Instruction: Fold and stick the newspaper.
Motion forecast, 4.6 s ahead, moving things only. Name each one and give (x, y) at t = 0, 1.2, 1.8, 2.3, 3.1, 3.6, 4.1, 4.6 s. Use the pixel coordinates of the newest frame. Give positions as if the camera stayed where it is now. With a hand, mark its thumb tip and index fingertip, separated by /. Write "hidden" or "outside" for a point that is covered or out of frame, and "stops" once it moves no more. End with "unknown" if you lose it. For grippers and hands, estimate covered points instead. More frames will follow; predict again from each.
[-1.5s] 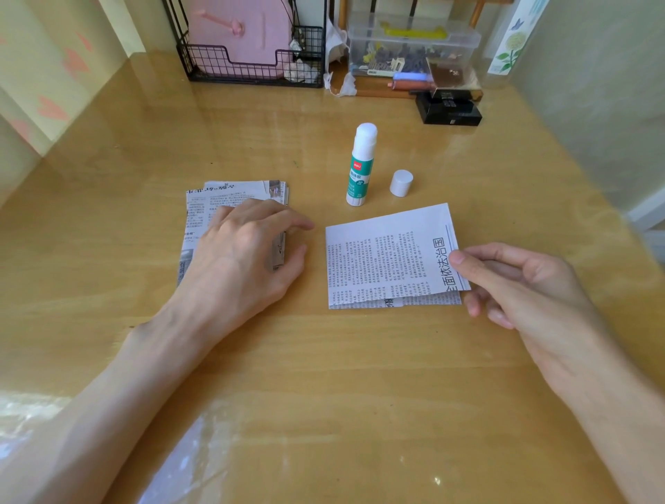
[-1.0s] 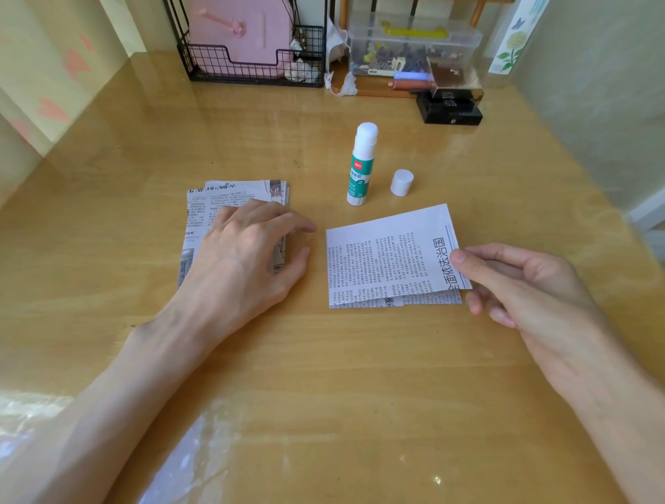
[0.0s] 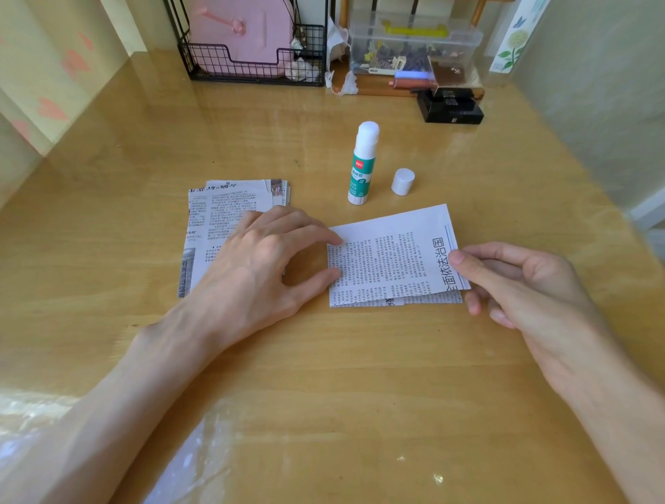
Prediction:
newspaper piece with text and blank margin: (394, 258) (392, 265) (390, 266) (390, 266) (387, 267) (386, 267) (382, 267) (380, 267)
left hand: (335, 269)/(335, 241) (340, 276)/(339, 255) (351, 287)/(339, 257) (352, 287)/(350, 262) (350, 286)/(356, 261) (365, 286)/(373, 255) (369, 287)/(369, 252) (368, 286)/(365, 242)
right hand: (453, 247)/(453, 246) (449, 260)/(455, 268) (439, 265)/(450, 272) (439, 267)/(451, 274) (403, 279)/(403, 259) (403, 271)/(398, 260) (400, 272)/(386, 245) (399, 270)/(384, 239)

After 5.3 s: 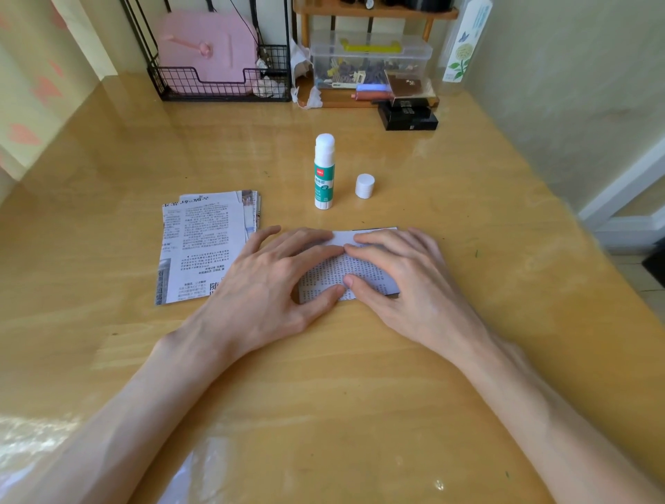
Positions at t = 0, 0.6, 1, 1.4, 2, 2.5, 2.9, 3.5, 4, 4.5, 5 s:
newspaper piece with text and blank margin: (349, 264) (353, 264) (353, 264) (354, 265) (356, 264) (356, 264) (357, 264) (355, 263) (358, 263) (351, 254) (342, 277)
left hand: (341, 285)/(340, 247) (345, 282)/(339, 250) (343, 283)/(337, 252) (344, 282)/(347, 254) (344, 284)/(348, 254) (342, 283)/(347, 254) (342, 283)/(347, 253) (339, 271)/(342, 261) (337, 279)/(335, 258) (310, 226)/(308, 234) (318, 233)/(319, 238)
right hand: (348, 273)/(349, 250) (352, 275)/(370, 223) (364, 274)/(403, 201) (382, 271)/(425, 199) (404, 253)/(402, 228) (398, 258)/(387, 249) (391, 251)/(385, 241) (368, 253)/(374, 211) (354, 244)/(369, 236) (376, 237)/(380, 239) (363, 225)/(368, 234)

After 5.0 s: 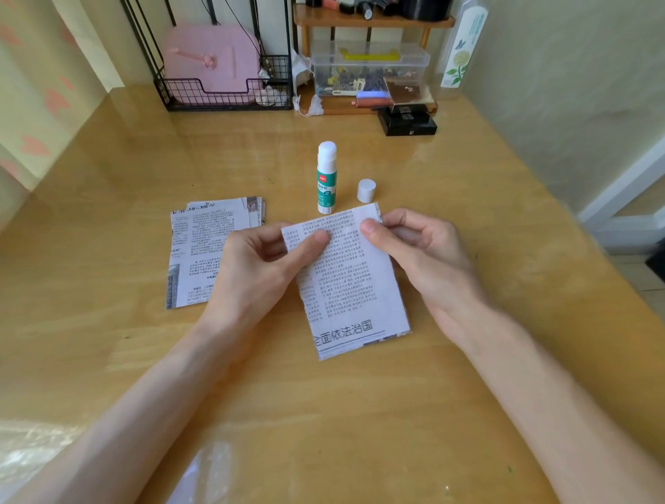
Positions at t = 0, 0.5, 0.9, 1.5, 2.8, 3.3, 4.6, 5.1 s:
newspaper piece with text and blank margin: (346, 281) (339, 293) (345, 294) (347, 308) (338, 281) (332, 271) (325, 226) (325, 214)
left hand: (322, 238)/(323, 243) (318, 236)/(317, 252) (317, 236)/(318, 247) (330, 246)/(329, 256) (317, 239)/(315, 239) (310, 229)/(303, 242) (317, 250)/(318, 241) (326, 254)/(326, 250)
right hand: (365, 229)/(371, 238) (353, 235)/(354, 237) (350, 239)/(352, 240) (343, 247)/(346, 250) (370, 225)/(367, 235) (362, 242)/(360, 249) (353, 254)/(350, 254) (356, 256)/(358, 263)

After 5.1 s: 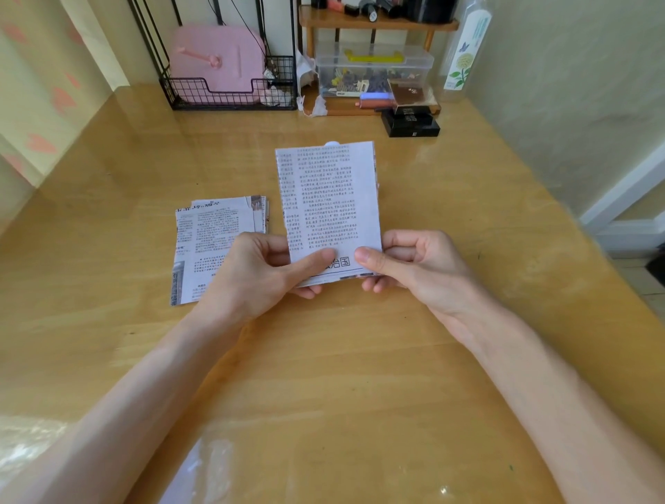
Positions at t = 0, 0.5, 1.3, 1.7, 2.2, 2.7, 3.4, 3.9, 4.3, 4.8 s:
newspaper piece with text and blank margin: (329, 213) (327, 204) (329, 211) (313, 199) (315, 200) (332, 205) (346, 226) (354, 268) (360, 257) (356, 254)
left hand: (331, 252)/(331, 249) (328, 258)/(326, 258) (327, 257)/(328, 254) (316, 242)/(318, 239) (319, 243)/(318, 240) (318, 230)/(321, 235) (308, 232)/(297, 240) (301, 252)/(295, 244) (306, 258)/(297, 229) (323, 276)/(303, 211)
right hand: (360, 255)/(362, 262) (361, 256)/(363, 264) (372, 237)/(366, 244) (378, 250)/(373, 252) (379, 251)/(377, 253) (393, 242)/(394, 243) (383, 243)/(384, 243) (386, 251)/(388, 251) (396, 237)/(403, 252) (400, 232)/(394, 250)

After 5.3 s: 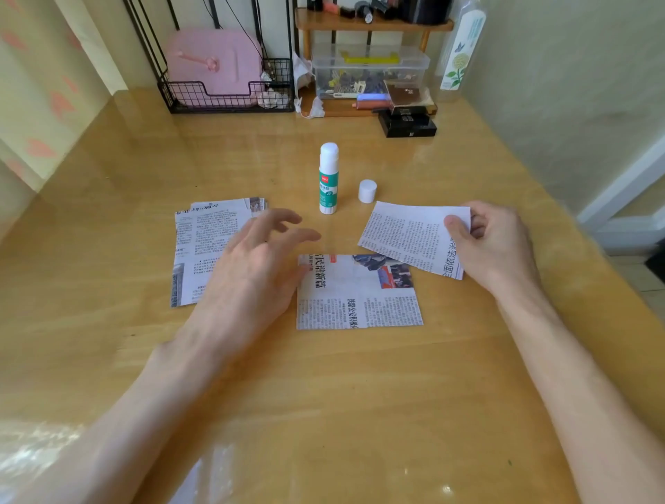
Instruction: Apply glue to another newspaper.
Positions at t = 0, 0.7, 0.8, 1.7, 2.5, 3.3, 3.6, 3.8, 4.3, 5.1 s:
white and green glue stick: (328, 180) (328, 180) (328, 180) (318, 201) (340, 241) (357, 227) (349, 237) (330, 250) (314, 263) (314, 261)
left hand: (303, 262)/(316, 236) (350, 317)/(361, 259) (354, 323)/(363, 261) (294, 222)/(270, 184) (301, 231)/(299, 220) (324, 315)/(319, 265) (319, 339)/(319, 260) (316, 325)/(319, 260) (314, 328)/(320, 267) (313, 329)/(319, 260)
right hand: (453, 218)/(455, 226) (372, 261)/(377, 235) (382, 254)/(386, 229) (317, 221)/(326, 205) (338, 257)/(340, 240) (352, 231)/(353, 230) (342, 240)/(342, 236) (322, 256)/(327, 250) (305, 276)/(313, 262) (307, 275)/(319, 263)

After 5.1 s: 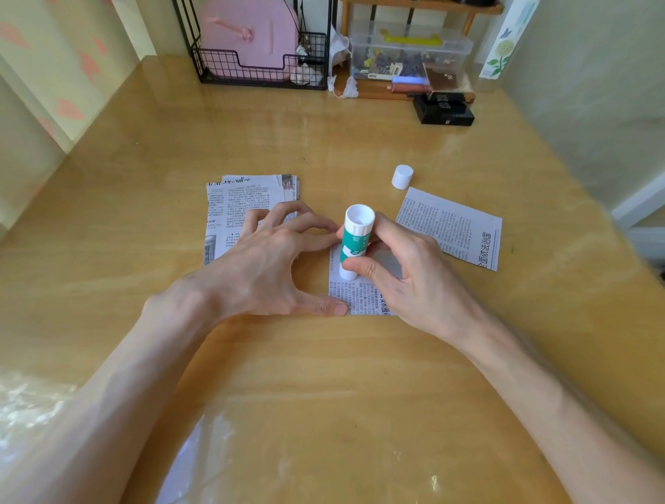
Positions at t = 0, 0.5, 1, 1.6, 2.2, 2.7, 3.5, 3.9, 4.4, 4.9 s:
newspaper piece with colour photo: (382, 276) (385, 278) (388, 278) (389, 279) (391, 278) (391, 279) (371, 266) (378, 268) (377, 274) (364, 273)
white and green glue stick: (354, 242) (365, 242) (381, 240) (401, 240) (433, 237) (486, 212) (460, 208) (455, 208) (385, 216) (328, 234)
left hand: (348, 311)/(352, 243) (347, 312)/(349, 239) (348, 312)/(347, 238) (347, 312)/(346, 239) (347, 313)/(346, 239) (347, 312)/(357, 242) (358, 281)/(372, 242) (362, 289)/(384, 257) (347, 297)/(349, 244) (346, 299)/(335, 261)
right hand: (345, 256)/(355, 245) (355, 257)/(363, 246) (371, 254)/(378, 244) (393, 256)/(397, 247) (425, 253)/(428, 248) (468, 223)/(474, 212) (443, 218)/(448, 208) (438, 215)/(441, 205) (375, 232)/(380, 214) (321, 247)/(336, 241)

